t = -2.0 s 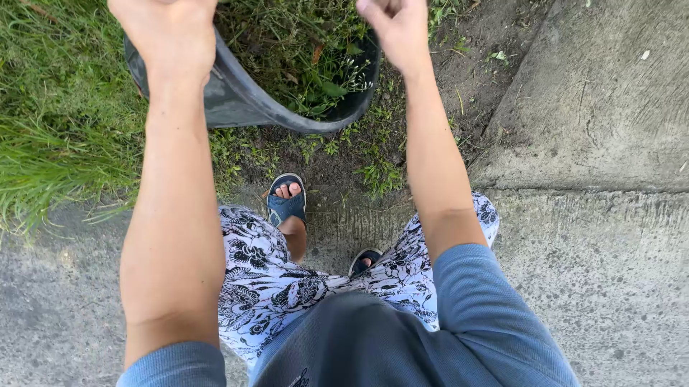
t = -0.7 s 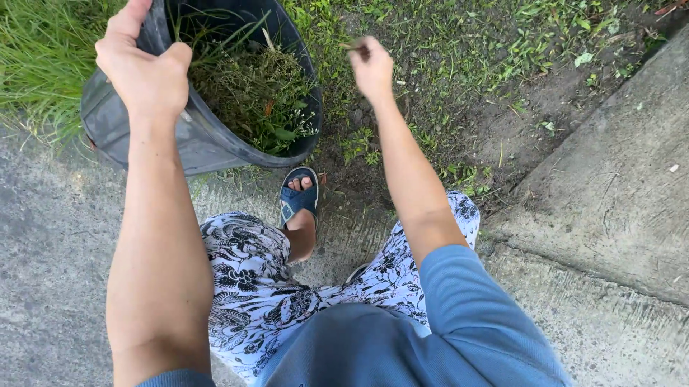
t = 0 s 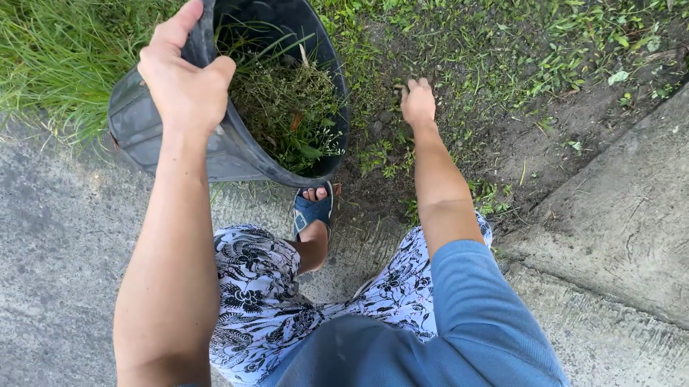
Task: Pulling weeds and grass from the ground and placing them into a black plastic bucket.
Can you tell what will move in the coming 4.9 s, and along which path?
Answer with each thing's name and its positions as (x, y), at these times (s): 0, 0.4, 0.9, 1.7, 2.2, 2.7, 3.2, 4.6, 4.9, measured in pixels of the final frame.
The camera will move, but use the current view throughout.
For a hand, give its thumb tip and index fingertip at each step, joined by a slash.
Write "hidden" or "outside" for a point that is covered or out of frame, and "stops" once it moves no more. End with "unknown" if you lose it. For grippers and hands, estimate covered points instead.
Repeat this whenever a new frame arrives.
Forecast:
black plastic bucket: (239, 95) (243, 88) (244, 87) outside hidden hidden hidden hidden hidden
small clump of muddy weeds: (403, 88) (396, 93) (426, 77) outside hidden hidden hidden hidden hidden
left hand: (219, 60)/(194, 6) (226, 55)/outside (224, 57)/outside outside unknown
right hand: (402, 89)/(410, 79) (391, 97)/(404, 96) (434, 46)/(425, 58) outside unknown

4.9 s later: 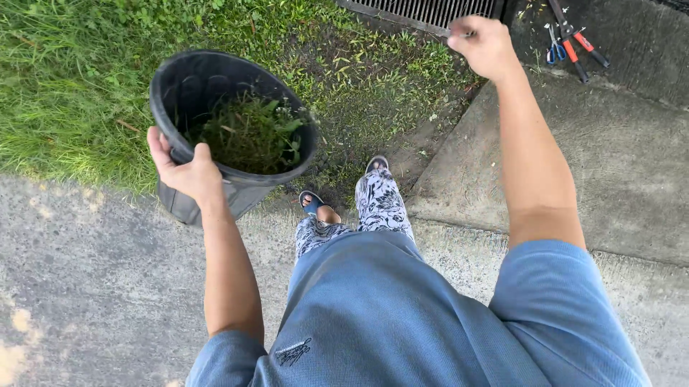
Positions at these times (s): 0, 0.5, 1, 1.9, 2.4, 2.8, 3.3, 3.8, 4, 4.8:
black plastic bucket: (230, 129) (233, 49) outside outside (283, 1) (287, 8) (285, 9) (304, 1) (305, 2) (314, 3)
small weed sprig: hidden hidden hidden hidden hidden (344, 36) outside hidden hidden hidden
left hand: (203, 146)/(154, 125) (202, 83)/(145, 69) (215, 9)/(156, 1) (250, 8)/outside outside (289, 8)/outside (286, 8)/outside outside outside outside
right hand: (448, 43)/(451, 27) (459, 8)/outside outside (357, 21)/(358, 20) (346, 38)/(347, 35) (342, 36)/(342, 36) outside outside outside outside

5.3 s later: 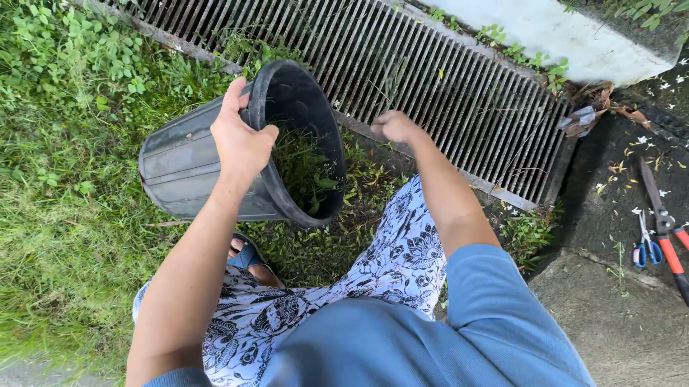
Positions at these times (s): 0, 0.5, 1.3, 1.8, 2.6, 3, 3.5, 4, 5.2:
black plastic bucket: (248, 148) (239, 142) (248, 141) (256, 136) (250, 128) (250, 127) (243, 140) (219, 130) (189, 143)
bunch of long grass stalks: (390, 84) (390, 84) (390, 84) (390, 84) (376, 84) (378, 89) (392, 50) (220, 70) (159, 127)
left hand: (270, 128)/(240, 79) (218, 125)/(182, 76) (292, 111)/(272, 68) (303, 109)/(284, 63) (292, 105)/(271, 57) (293, 106)/(272, 56) (287, 108)/(262, 60) (204, 97)/(153, 56) (155, 128)/(91, 87)
right hand: (373, 129)/(372, 130) (343, 89)/(344, 102) (416, 59)/(416, 81) (375, 137)/(398, 145) (385, 117)/(397, 125) (394, 108)/(394, 114) (448, 39)/(436, 38) (277, 31)/(273, 34) (264, 114)/(259, 100)

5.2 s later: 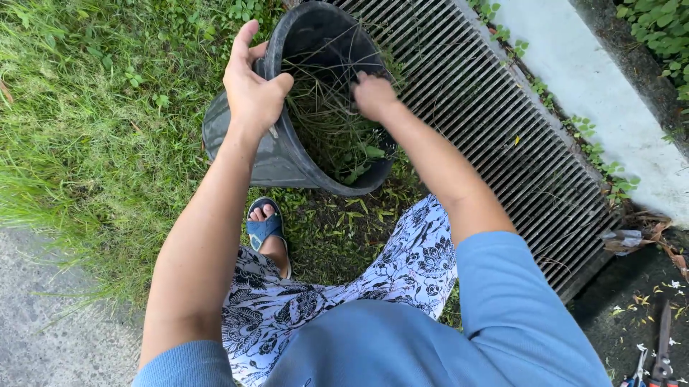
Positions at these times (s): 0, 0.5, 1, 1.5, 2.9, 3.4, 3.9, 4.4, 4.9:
black plastic bucket: (301, 105) (289, 105) (281, 89) (240, 93) (201, 8) outside outside outside outside
bunch of long grass stalks: (334, 91) (314, 103) hidden hidden hidden hidden hidden hidden hidden
green fern fronds: hidden hidden hidden (365, 52) (365, 52) (365, 52) (390, 57) (386, 69) (372, 87)
left hand: (282, 79)/(250, 19) (256, 82)/(218, 25) (219, 71)/(166, 12) (221, 71)/(174, 35) outside outside outside outside outside
right hand: (356, 104)/(357, 90) (248, 115)/(244, 106) (293, 36)/(294, 32) (303, 104)/(327, 73) (383, 3)/(383, 3) (337, 57)/(340, 54) (387, 72)/(394, 78) (366, 75)/(377, 70) (387, 58)/(382, 61)

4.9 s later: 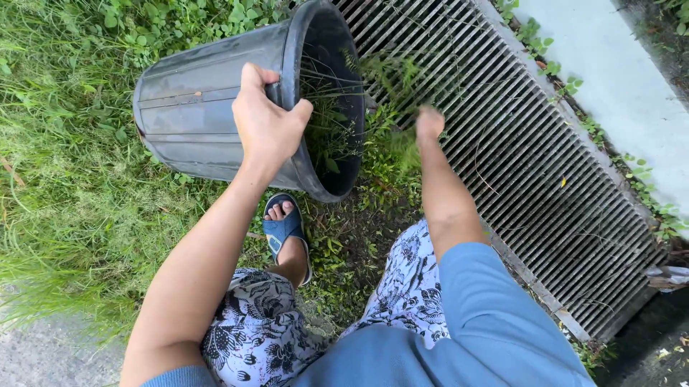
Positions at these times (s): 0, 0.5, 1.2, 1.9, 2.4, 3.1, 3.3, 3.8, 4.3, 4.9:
black plastic bucket: (254, 105) (259, 101) (263, 103) (263, 97) (260, 89) (269, 98) (264, 101) (272, 98) (273, 99) (297, 97)
green fern fronds: (407, 134) (522, 88) (326, 121) hidden hidden hidden hidden hidden hidden hidden
long fern frond with stems: hidden (405, 83) (405, 83) (396, 71) (410, 78) (438, 74) (398, 101) (369, 142) (369, 142) hidden
left hand: (299, 98)/(271, 81) (302, 88)/(274, 73) (294, 96)/(267, 81) (299, 85)/(272, 71) (305, 83)/(277, 66) (308, 83)/(281, 67) (309, 86)/(282, 69) (311, 91)/(285, 75) (318, 92)/(293, 73) (368, 109)/(348, 84)
right hand: (424, 105)/(418, 106) (556, 35)/(545, 45) (282, 117)/(276, 114) (385, 103)/(378, 95) (415, 89)/(418, 90) (452, 44)/(461, 63) (375, 77)/(375, 90) (392, 87)/(395, 89) (407, 126)/(421, 98) (419, 136)/(425, 145)

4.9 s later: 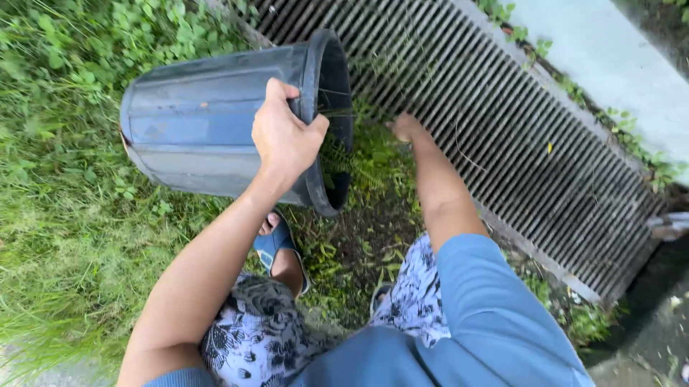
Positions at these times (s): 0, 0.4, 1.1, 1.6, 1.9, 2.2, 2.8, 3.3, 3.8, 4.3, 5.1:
black plastic bucket: (239, 121) (239, 129) (234, 133) (220, 118) (185, 109) (159, 115) (145, 113) (150, 121) (174, 131) (187, 144) (191, 151)
tuft of thin grass: (393, 75) (393, 75) (407, 90) (277, 124) hidden hidden hidden hidden hidden hidden hidden
wisp of thin weed stems: hidden hidden hidden hidden hidden hidden (322, 86) (349, 86) (344, 60) hidden hidden
left hand: (317, 120)/(290, 98) (318, 126)/(292, 103) (312, 128)/(285, 106) (249, 97)/(216, 87) (136, 121)/(88, 127) (168, 117)/(130, 113) (188, 102)/(152, 96) (196, 105)/(160, 99) (199, 111)/(163, 109) (184, 147)/(149, 146) (206, 139)/(171, 138)
right hand: (393, 129)/(401, 137) (363, 127)/(395, 130) (424, 86)/(426, 91) (302, 102)/(303, 94) (355, 26)/(356, 16) (344, 68)/(341, 47) (322, 83)/(333, 90) (347, 82)/(354, 90) (379, 13)/(362, 25) (367, 82)/(377, 85) (403, 33)/(392, 35)

